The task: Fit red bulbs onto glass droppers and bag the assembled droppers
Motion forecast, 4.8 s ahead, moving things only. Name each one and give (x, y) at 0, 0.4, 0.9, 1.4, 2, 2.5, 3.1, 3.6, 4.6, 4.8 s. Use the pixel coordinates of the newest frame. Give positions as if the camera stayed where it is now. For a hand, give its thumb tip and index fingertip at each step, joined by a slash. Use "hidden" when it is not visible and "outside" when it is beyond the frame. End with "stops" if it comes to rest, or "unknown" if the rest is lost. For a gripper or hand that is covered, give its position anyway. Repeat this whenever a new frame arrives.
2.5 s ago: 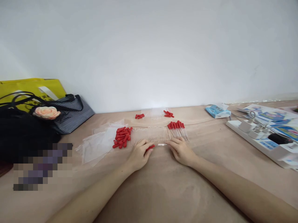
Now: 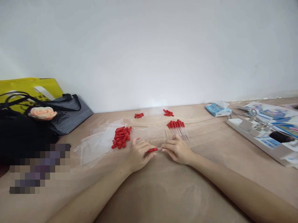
red rubber bulb: (153, 150) (153, 151) (168, 124) (166, 125) stops
glass dropper tube: (161, 149) (160, 150) (171, 130) hidden hidden hidden (170, 133) stops
red rubber bulb: hidden hidden hidden hidden (124, 134) (150, 144) (151, 154) (150, 148) (152, 155) (153, 156)
glass dropper tube: hidden hidden hidden hidden hidden (166, 134) (163, 147) (161, 148) (160, 154) (159, 154)
left hand: (155, 153)/(156, 151) (154, 151)/(155, 150) (150, 147)/(151, 144) (150, 149)/(151, 148) (131, 135)/(125, 137) (148, 144)/(151, 141) (155, 158)/(156, 151) (153, 150)/(153, 150) (155, 156)/(156, 158) (156, 157)/(156, 159)
right hand: (163, 150)/(161, 150) (161, 152)/(161, 151) (170, 128)/(171, 128) (167, 129)/(168, 131) (166, 130)/(167, 132) (169, 137)/(167, 136) (167, 149)/(163, 149) (165, 150)/(161, 150) (165, 154)/(161, 156) (163, 154)/(161, 157)

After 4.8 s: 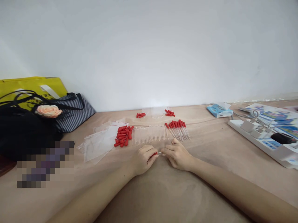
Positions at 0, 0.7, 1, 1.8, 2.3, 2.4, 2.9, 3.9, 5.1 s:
red rubber bulb: (154, 154) (154, 153) (154, 153) (154, 150) (166, 128) (169, 123) (169, 125) hidden hidden
left hand: (157, 155)/(158, 158) (157, 155)/(157, 153) (157, 155)/(157, 156) (154, 149)/(156, 147) (148, 144)/(149, 142) (148, 145)/(149, 143) (148, 145)/(149, 145) (126, 130)/(126, 132) (155, 150)/(157, 148)

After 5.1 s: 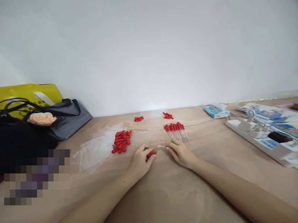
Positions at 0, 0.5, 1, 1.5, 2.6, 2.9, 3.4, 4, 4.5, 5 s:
red rubber bulb: (152, 154) (152, 150) (151, 150) (153, 155) (153, 155) (154, 155) (162, 130) (166, 128) hidden hidden
glass dropper tube: (163, 146) (162, 149) (159, 151) (160, 154) (161, 154) (160, 155) (167, 137) hidden hidden hidden
left hand: (154, 155)/(157, 152) (152, 151)/(154, 148) (153, 151)/(155, 152) (155, 156)/(156, 158) (155, 157)/(156, 157) (155, 155)/(157, 155) (149, 151)/(147, 142) (149, 153)/(149, 151) (136, 140)/(136, 142) (132, 140)/(127, 137)
right hand: (168, 149)/(164, 148) (166, 152)/(162, 152) (163, 155)/(160, 156) (165, 154)/(164, 157) (163, 155)/(160, 155) (163, 156)/(159, 156) (170, 140)/(167, 135) (171, 130)/(173, 133) (166, 133)/(167, 134) (162, 134)/(164, 133)

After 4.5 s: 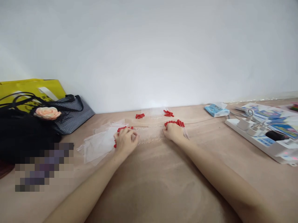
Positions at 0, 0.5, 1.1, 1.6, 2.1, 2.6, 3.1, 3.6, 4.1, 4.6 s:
red rubber bulb: hidden (126, 133) (147, 139) (153, 149) (154, 146) (154, 148) (156, 153) (155, 150) (156, 143) (165, 124)
glass dropper tube: hidden hidden (168, 130) (165, 145) (162, 146) (161, 149) (162, 152) (163, 149) (164, 145) hidden
left hand: (137, 136)/(137, 137) (134, 135)/(128, 133) (147, 140)/(148, 141) (155, 150)/(156, 150) (155, 148)/(157, 147) (155, 149)/(157, 151) (158, 153)/(158, 156) (156, 152)/(157, 152) (153, 151)/(153, 139) (152, 150)/(153, 147)
right hand: (166, 129)/(168, 131) (162, 131)/(164, 130) (171, 132)/(170, 132) (169, 148)/(163, 146) (166, 151)/(161, 148) (167, 151)/(160, 149) (166, 152)/(162, 155) (166, 151)/(163, 149) (168, 146)/(166, 146) (169, 130)/(168, 128)

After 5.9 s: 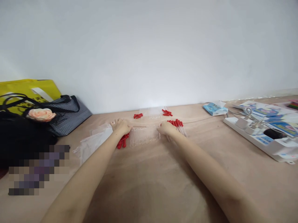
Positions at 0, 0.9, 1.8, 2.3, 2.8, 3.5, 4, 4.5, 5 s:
red rubber bulb: hidden (149, 151) (150, 149) (149, 148) (152, 154) (150, 152) (150, 153) (162, 126) (163, 126)
glass dropper tube: (159, 129) (162, 141) (160, 147) (157, 149) (159, 154) (159, 152) (158, 153) (166, 132) hidden
left hand: (132, 127)/(128, 128) (147, 155)/(150, 154) (151, 151)/(152, 151) (151, 149)/(152, 150) (153, 155)/(154, 156) (154, 156)/(154, 153) (153, 153)/(153, 155) (146, 149)/(146, 142) (147, 150)/(147, 148)
right hand: (160, 130)/(161, 131) (169, 144)/(162, 143) (164, 151)/(160, 149) (161, 152)/(157, 151) (162, 154)/(161, 155) (161, 153)/(159, 153) (160, 153)/(157, 154) (167, 132)/(165, 133) (167, 130)/(165, 130)

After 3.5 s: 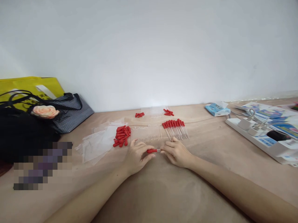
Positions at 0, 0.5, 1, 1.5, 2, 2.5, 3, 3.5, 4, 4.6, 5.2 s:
red rubber bulb: (152, 151) (151, 151) (164, 125) (164, 125) hidden hidden hidden hidden hidden hidden hidden
glass dropper tube: (160, 151) (160, 152) (167, 131) hidden hidden hidden hidden hidden hidden hidden hidden
red rubber bulb: hidden hidden hidden hidden hidden (119, 129) (123, 129) (143, 151) (147, 148) stops
glass dropper tube: hidden hidden hidden hidden hidden (159, 130) (166, 135) (161, 143) (164, 142) (161, 146) (158, 147)
left hand: (155, 155)/(155, 152) (154, 152)/(154, 154) (148, 147)/(147, 140) (148, 148)/(148, 147) (140, 141)/(140, 142) (124, 129)/(121, 129) (126, 130)/(125, 131) (142, 153)/(145, 148) (147, 149)/(148, 148) stops
right hand: (162, 152)/(160, 152) (162, 152)/(158, 152) (168, 131)/(166, 132) (168, 129)/(166, 129) (160, 130)/(164, 130) (161, 130)/(162, 129) (167, 140)/(169, 141) (168, 148)/(163, 146) (169, 145)/(166, 145) (165, 148)/(160, 146) (162, 150)/(158, 148)

